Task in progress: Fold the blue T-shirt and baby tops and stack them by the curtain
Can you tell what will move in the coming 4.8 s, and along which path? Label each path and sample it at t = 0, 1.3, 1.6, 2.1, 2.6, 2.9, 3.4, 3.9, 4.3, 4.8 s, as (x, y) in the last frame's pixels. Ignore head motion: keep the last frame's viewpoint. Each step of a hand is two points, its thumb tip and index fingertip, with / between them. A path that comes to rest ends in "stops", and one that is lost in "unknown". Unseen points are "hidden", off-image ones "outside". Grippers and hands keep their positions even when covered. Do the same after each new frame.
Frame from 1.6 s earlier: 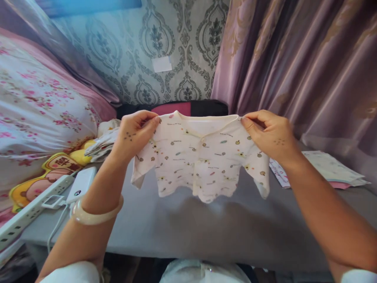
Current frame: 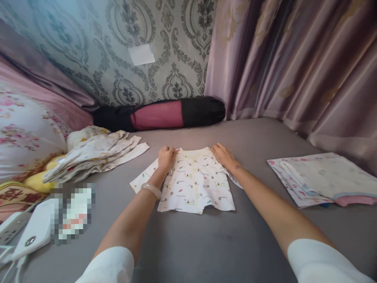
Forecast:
left hand: (177, 150)/(176, 152) (136, 173)/(134, 174) (132, 164)/(132, 163) (149, 180)/(147, 183) (167, 200)/(160, 208) (160, 199)/(154, 204) (188, 215)/(185, 206) (192, 210)/(193, 212) (191, 206)/(192, 207) (195, 199)/(201, 194)
right hand: (212, 149)/(212, 151) (252, 164)/(252, 166) (256, 157)/(255, 157) (243, 174)/(245, 180) (225, 201)/(234, 208) (235, 200)/(241, 205) (211, 210)/(210, 205) (199, 216)/(201, 211) (205, 195)/(206, 201) (202, 188)/(201, 173)

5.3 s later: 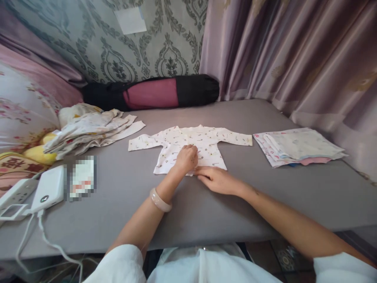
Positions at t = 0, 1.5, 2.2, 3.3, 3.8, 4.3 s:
left hand: (195, 154)/(198, 154) (203, 153)/(195, 144) (193, 149)/(180, 140) (194, 147)/(197, 141) (205, 134)/(205, 128) (205, 133)/(205, 130)
right hand: (200, 176)/(192, 170) (197, 124)/(195, 124) (178, 125)/(178, 125) (198, 156)/(196, 147) (199, 158)/(196, 149) (217, 140)/(213, 144)

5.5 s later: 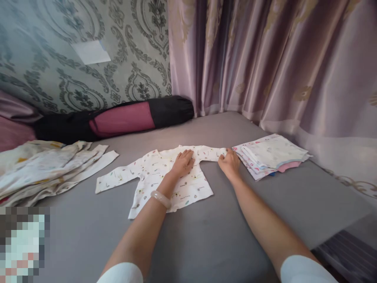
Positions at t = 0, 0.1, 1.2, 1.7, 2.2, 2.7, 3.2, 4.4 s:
left hand: (193, 160)/(194, 152) (194, 160)/(194, 152) (192, 162)/(192, 151) (169, 162)/(167, 155) (164, 165)/(160, 153) (161, 167)/(164, 157) (161, 169)/(164, 159) (156, 166)/(157, 160)
right hand: (223, 156)/(227, 150) (223, 155)/(225, 150) (185, 143)/(185, 140) (178, 150)/(178, 146) (163, 157)/(166, 152) (164, 163)/(163, 158) (177, 158)/(184, 150) (159, 163)/(161, 154)

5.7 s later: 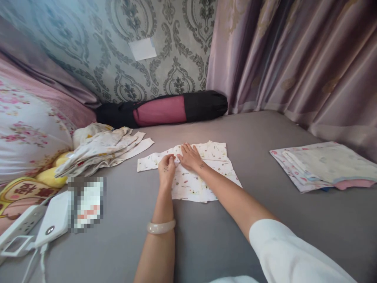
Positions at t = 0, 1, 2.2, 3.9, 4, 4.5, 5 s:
left hand: (171, 157)/(174, 155) (141, 164)/(134, 166) unknown
right hand: (178, 154)/(181, 146) (173, 156)/(175, 148) (172, 157)/(174, 148) (202, 153)/(200, 152) (203, 153)/(201, 151) (209, 153)/(209, 147) (198, 158)/(197, 150)

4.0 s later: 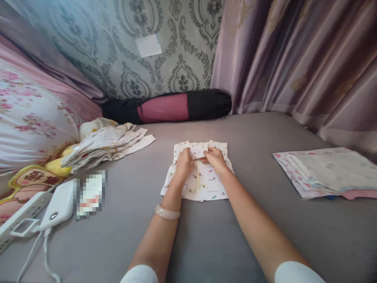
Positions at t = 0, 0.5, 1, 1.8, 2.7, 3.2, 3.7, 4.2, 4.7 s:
left hand: (189, 158)/(192, 149) (186, 160)/(187, 150) (193, 157)/(191, 150) (182, 156)/(176, 152) (172, 164)/(172, 166) (172, 180)/(170, 172) (173, 189)/(169, 179) (175, 192)/(175, 189) (171, 194)/(173, 189)
right hand: (203, 152)/(201, 150) (209, 152)/(209, 146) (197, 157)/(197, 149) (202, 164)/(206, 153) (215, 184)/(215, 169) (229, 210)/(220, 195) (245, 188)/(239, 185) (235, 190)/(232, 188) (247, 192)/(243, 190)

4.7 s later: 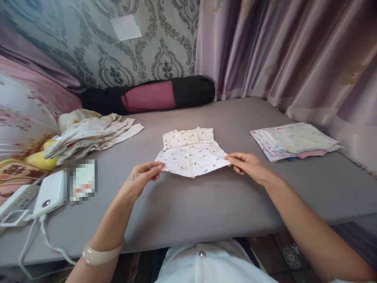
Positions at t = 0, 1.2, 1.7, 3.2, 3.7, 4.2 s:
white patterned baby top: (190, 153) (189, 138) stops
left hand: (164, 167)/(165, 165) (177, 144)/(175, 133) (175, 142)/(172, 133) (182, 136)/(181, 132) (187, 140)/(187, 135) (186, 138)/(184, 132)
right hand: (227, 158)/(225, 159) (208, 147)/(209, 130) (207, 141)/(207, 131) (195, 133)/(197, 128) (190, 139)/(189, 133) (192, 137)/(193, 129)

